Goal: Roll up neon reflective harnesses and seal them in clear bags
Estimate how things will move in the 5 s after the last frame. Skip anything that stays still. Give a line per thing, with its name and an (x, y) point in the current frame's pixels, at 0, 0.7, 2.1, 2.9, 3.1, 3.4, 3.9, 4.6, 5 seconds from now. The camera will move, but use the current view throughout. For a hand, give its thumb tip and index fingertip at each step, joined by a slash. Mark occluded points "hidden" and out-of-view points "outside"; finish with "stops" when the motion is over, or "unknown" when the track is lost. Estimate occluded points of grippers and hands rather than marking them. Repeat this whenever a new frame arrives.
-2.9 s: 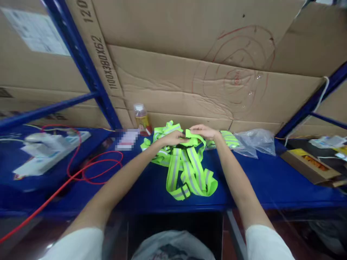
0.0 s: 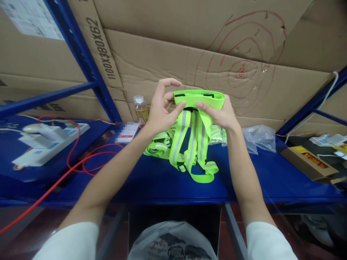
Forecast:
neon reflective harness: (195, 130) (206, 115) (198, 142) (201, 159) (201, 159) (201, 158) (189, 164) (189, 167) (190, 171)
left hand: (190, 104)/(180, 86) (200, 125)/(196, 123) (208, 151)/(204, 146) (196, 169)/(187, 199) (201, 169)/(182, 180) (208, 212)/(224, 187) unknown
right hand: (195, 103)/(196, 101) (216, 83)/(214, 88) (200, 109)/(202, 110) (195, 128)/(196, 127) (196, 127)/(197, 126) (196, 128)/(197, 126) (191, 131)/(193, 129) (199, 139)/(196, 132) (200, 145)/(194, 141)

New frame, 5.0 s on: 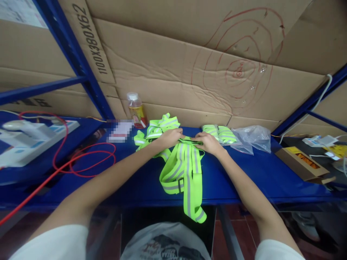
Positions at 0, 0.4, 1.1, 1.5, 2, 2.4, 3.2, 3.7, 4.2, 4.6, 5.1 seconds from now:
neon reflective harness: (185, 172) (185, 173) (181, 173) (179, 173) (179, 173) (179, 172) (181, 167) (182, 166) (184, 161) (193, 157) (197, 155)
left hand: (178, 140)/(184, 140) (175, 143)/(183, 144) (185, 145)/(182, 144) (186, 143)/(181, 146) (184, 143)/(182, 141) (183, 148)/(186, 138) (179, 148)/(184, 146) (179, 149)/(185, 142) (182, 146)/(189, 141) (174, 150)/(174, 154) (159, 165)/(158, 168)
right hand: (196, 145)/(190, 140) (196, 154)/(200, 151) (191, 155)/(193, 154) (190, 151)/(194, 158) (191, 147)/(193, 141) (191, 150)/(195, 141) (193, 152)/(189, 148) (190, 155)/(189, 143) (193, 154)/(197, 146) (200, 151)/(198, 143) (203, 150)/(202, 146)

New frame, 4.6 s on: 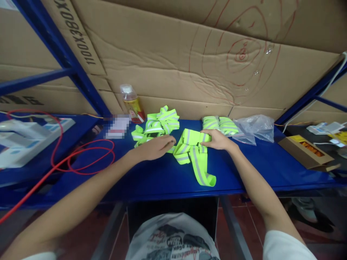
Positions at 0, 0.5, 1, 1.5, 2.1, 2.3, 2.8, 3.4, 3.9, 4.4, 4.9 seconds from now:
neon reflective harness: (194, 149) (198, 148) (192, 146) (191, 143) (194, 142) (194, 142) (196, 141) (195, 140) (191, 145) stops
left hand: (174, 144)/(174, 148) (160, 159)/(159, 162) (178, 157)/(185, 149) (176, 155)/(174, 159) (181, 157)/(185, 155) (178, 148)/(179, 143) (176, 151)/(183, 148) (177, 149)/(179, 151) (186, 155)/(185, 140) (183, 144)/(183, 149) (186, 142)/(184, 139)
right hand: (201, 143)/(199, 135) (204, 142)/(203, 138) (199, 141)/(198, 134) (201, 139)/(201, 133) (203, 138)/(202, 133) (203, 138)/(203, 133) (200, 137)/(202, 132) (202, 136)/(202, 132) (197, 138)/(195, 130) (197, 141)/(192, 136) (195, 146)/(190, 139)

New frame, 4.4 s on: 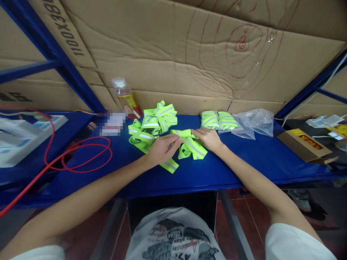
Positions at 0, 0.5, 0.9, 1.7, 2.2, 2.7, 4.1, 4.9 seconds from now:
left hand: (181, 140)/(181, 145) (184, 138)/(183, 134) (183, 143)/(182, 133) (181, 139)/(181, 129) (179, 145)/(182, 144) (177, 151)/(181, 151) (185, 149)/(182, 142) (185, 143)/(178, 145)
right hand: (195, 137)/(190, 132) (194, 142)/(188, 135) (194, 143)/(187, 137) (192, 143)/(188, 130) (195, 146)/(191, 135) (193, 153)/(190, 139) (191, 157)/(185, 143) (188, 148)/(181, 132)

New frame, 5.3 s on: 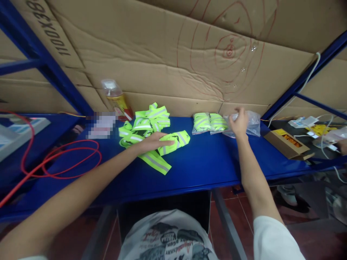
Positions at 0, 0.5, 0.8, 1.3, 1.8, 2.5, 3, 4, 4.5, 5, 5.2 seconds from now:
neon reflective harness: (173, 142) (175, 142) (162, 130) (159, 130) (163, 127) (169, 138) (169, 137) (171, 130) (171, 131) (174, 129) (177, 128)
clear plastic zip bag: (243, 121) (230, 107) (191, 123) (184, 140) (186, 131) (191, 121) (192, 118) (189, 114) (180, 112) (179, 115) (178, 121)
left hand: (175, 144)/(171, 145) (176, 143)/(173, 144) (167, 128)/(166, 130) (162, 124)/(162, 125) (163, 129)/(160, 130) (172, 140)/(170, 136) (173, 141)/(171, 122) (174, 132)/(169, 124) (174, 131)/(168, 124) (172, 130)/(172, 128) (176, 139)/(175, 128)
right hand: (228, 115)/(232, 110) (228, 111)/(226, 109) (206, 124)/(203, 128) (198, 123)/(197, 124) (185, 133)/(189, 137) (185, 135)/(185, 133) (184, 138)/(179, 133) (180, 138)/(181, 145) (172, 147)/(180, 138) (173, 145)/(178, 123) (177, 138)/(183, 122)

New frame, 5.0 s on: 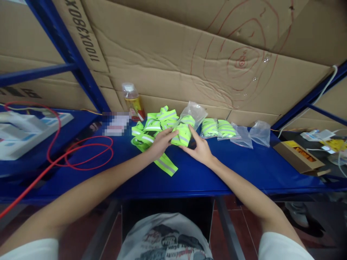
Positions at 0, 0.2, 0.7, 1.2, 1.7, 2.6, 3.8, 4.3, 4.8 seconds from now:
clear plastic zip bag: (191, 119) (190, 125) (188, 133) stops
left hand: (181, 133)/(181, 131) (185, 142)/(184, 131) (184, 142)/(177, 147) (177, 145)/(180, 135) (177, 142)/(176, 143) (167, 144)/(177, 146) (179, 142)/(181, 143) (180, 145)/(180, 145) (180, 145)/(178, 146)
right hand: (181, 147)/(187, 127) (185, 141)/(192, 126) (186, 140)/(193, 139) (186, 143)/(190, 140) (192, 145)/(192, 143) (194, 152)/(190, 150) (185, 145)/(186, 145) (184, 146)/(186, 148) (186, 147)/(188, 148)

